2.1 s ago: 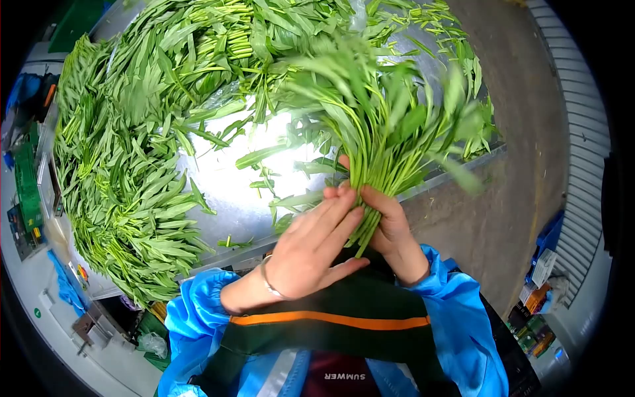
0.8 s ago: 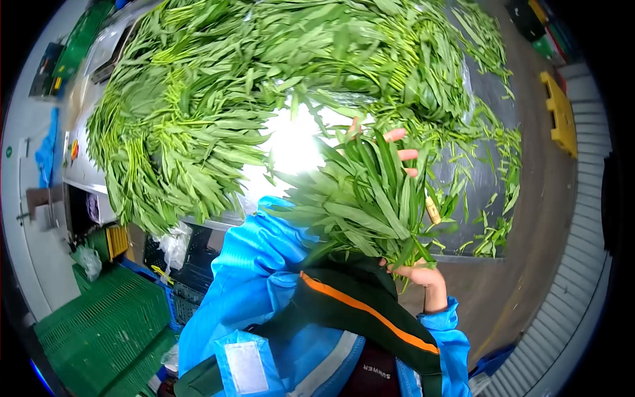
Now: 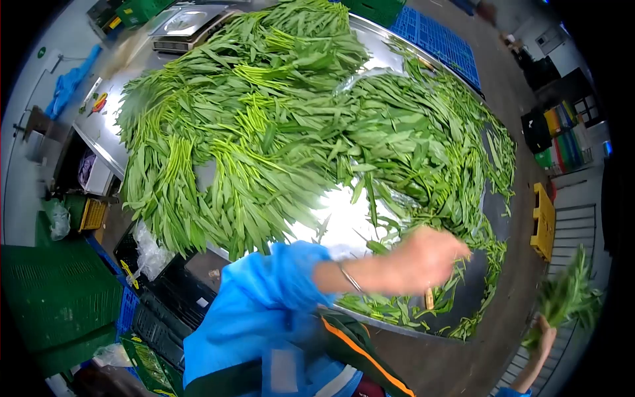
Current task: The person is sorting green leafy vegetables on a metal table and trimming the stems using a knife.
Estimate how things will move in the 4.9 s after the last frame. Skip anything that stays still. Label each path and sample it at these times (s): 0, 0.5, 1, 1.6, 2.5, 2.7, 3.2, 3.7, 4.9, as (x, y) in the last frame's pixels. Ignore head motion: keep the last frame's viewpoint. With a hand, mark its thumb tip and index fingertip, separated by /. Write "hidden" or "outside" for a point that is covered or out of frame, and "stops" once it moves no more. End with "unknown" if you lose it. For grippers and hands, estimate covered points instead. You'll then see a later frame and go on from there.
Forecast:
bunch of water spinach: (566, 296) (388, 213) (391, 1) (333, 38) (382, 41) (382, 41) hidden hidden hidden
bunch of water spinach: hidden hidden hidden hidden (471, 181) (469, 193) (474, 189) (515, 192) (510, 254)
left hand: (447, 270)/(461, 254) (414, 246)/(466, 196) outside (334, 14)/(313, 20) (486, 162)/(478, 141) (479, 182)/(483, 154) (480, 175)/(490, 147) (508, 191)/(526, 162) (518, 246)/(534, 203)
right hand: (539, 318)/(537, 318) (463, 217)/(418, 237) (454, 257)/(450, 258) (419, 237)/(415, 237) (450, 281)/(454, 276) (450, 292)/(453, 287) (477, 259)/(479, 254) (524, 194)/(515, 183) (482, 302)/(489, 293)

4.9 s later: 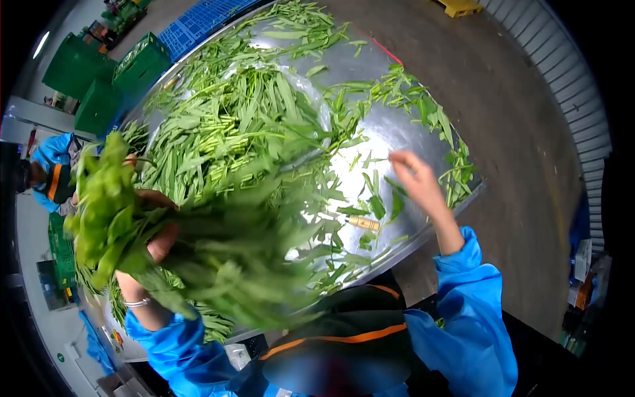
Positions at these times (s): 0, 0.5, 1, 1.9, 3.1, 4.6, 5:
bunch of water spinach: (193, 238) (254, 281) (262, 282) (237, 249) (287, 221) (323, 218) (332, 251)
wooden-handled knife: (352, 220) (355, 220) (289, 246) (331, 234) stops
left hand: (180, 231)/(146, 171) (263, 263)/(270, 252) (270, 258)/(277, 245) (227, 228)/(225, 194) (188, 204)/(204, 198) (191, 227)/(188, 217) (230, 251)/(230, 231)
right hand: (392, 186)/(391, 166) (359, 227)/(357, 221) (291, 254)/(293, 238) (340, 244)/(348, 198) (320, 242)/(331, 184) (381, 227)/(332, 185) (367, 282)/(342, 212)

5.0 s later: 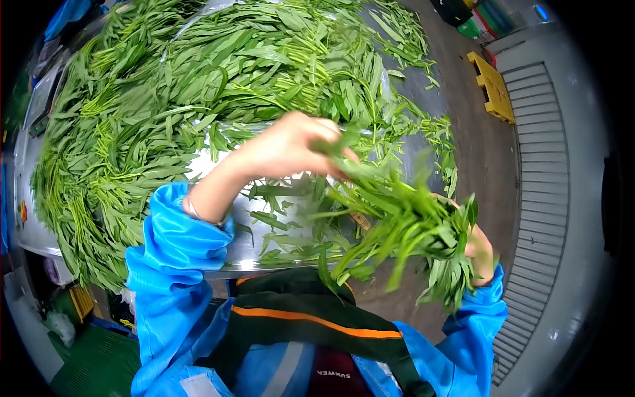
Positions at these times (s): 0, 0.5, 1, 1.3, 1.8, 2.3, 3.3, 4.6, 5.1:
bunch of water spinach: (412, 223) (438, 200) (434, 210) (444, 214) (450, 222) (431, 190) (427, 212) (424, 222) (429, 216)
left hand: (339, 169)/(353, 149) (309, 97)/(309, 93) (345, 98)/(331, 80) (299, 62)/(294, 59) (305, 99)/(317, 82) (297, 156)/(306, 127) (360, 123)/(361, 113) (357, 109)/(347, 53) (370, 195)/(376, 183)
right hand: (446, 258)/(432, 198) (440, 244)/(432, 206) (444, 247)/(422, 211) (455, 260)/(434, 238) (440, 265)/(439, 235) (468, 221)/(467, 186) (436, 243)/(427, 204) (431, 263)/(419, 226) (432, 263)/(424, 214)

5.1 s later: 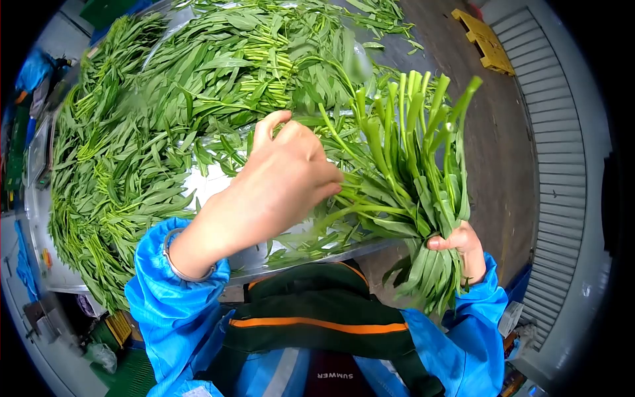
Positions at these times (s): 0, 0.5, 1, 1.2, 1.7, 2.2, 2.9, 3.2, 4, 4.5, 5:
bunch of water spinach: (422, 194) (428, 193) (404, 195) (403, 203) (386, 216) (335, 192) (322, 176) (352, 166) (341, 189) (345, 185) (352, 184)
left hand: (331, 187)/(336, 173) (322, 195)/(301, 118) (321, 184)/(328, 147) (310, 185)/(313, 167) (312, 258)/(335, 149) (321, 239)/(330, 231) (325, 230)/(326, 222) (334, 241)/(310, 196) (333, 240)/(335, 227) (335, 241)/(334, 221) (336, 239)/(334, 218)
right hand: (431, 248)/(418, 191) (428, 247)/(421, 199) (443, 219)/(447, 184) (442, 222)/(445, 195) (425, 225)/(401, 217) (369, 235)/(378, 215) (337, 253)/(338, 251) (349, 237)/(350, 218) (350, 242)/(351, 225) (351, 234)/(353, 217) (373, 222)/(376, 214)

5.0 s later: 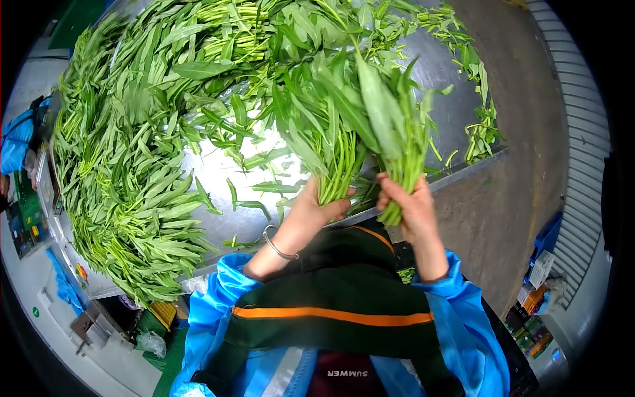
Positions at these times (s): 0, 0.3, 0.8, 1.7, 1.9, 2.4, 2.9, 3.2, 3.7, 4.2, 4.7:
bunch of water spinach: (357, 134) (345, 133) (344, 129) (347, 125) (354, 133) (329, 134) (266, 139) (205, 144) (216, 159) (201, 162) (198, 166)
left hand: (346, 204)/(342, 178) (364, 212)/(351, 175) (359, 218)/(353, 188) (364, 208)/(354, 175) (366, 218)/(364, 193) (352, 204)/(344, 179) (289, 241)/(278, 208) (242, 247)/(227, 218) (216, 243)/(216, 226) (208, 244)/(215, 229) (217, 252)/(219, 231)
right hand: (388, 179)/(392, 169) (359, 186)/(348, 185) (344, 201)/(347, 192) (417, 221)/(402, 212) (391, 190)/(384, 176) (322, 224)/(336, 187) (322, 251)/(318, 230) (316, 222)/(307, 211) (311, 231)/(275, 187) (396, 162)/(397, 149) (310, 164)/(294, 148)

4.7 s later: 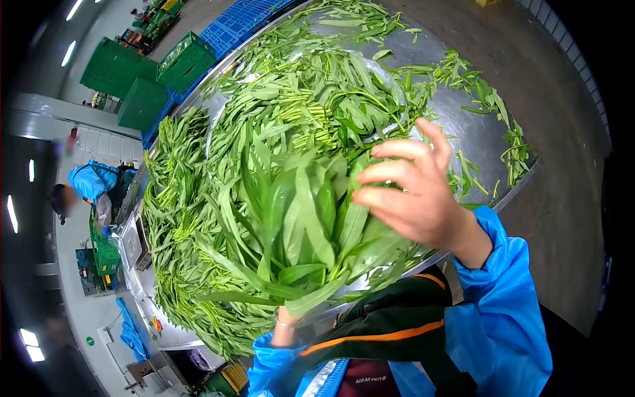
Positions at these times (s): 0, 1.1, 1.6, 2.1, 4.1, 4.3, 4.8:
bunch of water spinach: (303, 228) (310, 216) (307, 214) (279, 210) (188, 198) stops
left hand: (319, 291)/(320, 277) (311, 256)/(316, 238) (313, 254)/(316, 238) (258, 253)/(262, 249) unknown
right hand: (381, 196)/(374, 188) (353, 271)/(352, 266) (327, 254)/(322, 245) (357, 272)/(354, 270) unknown

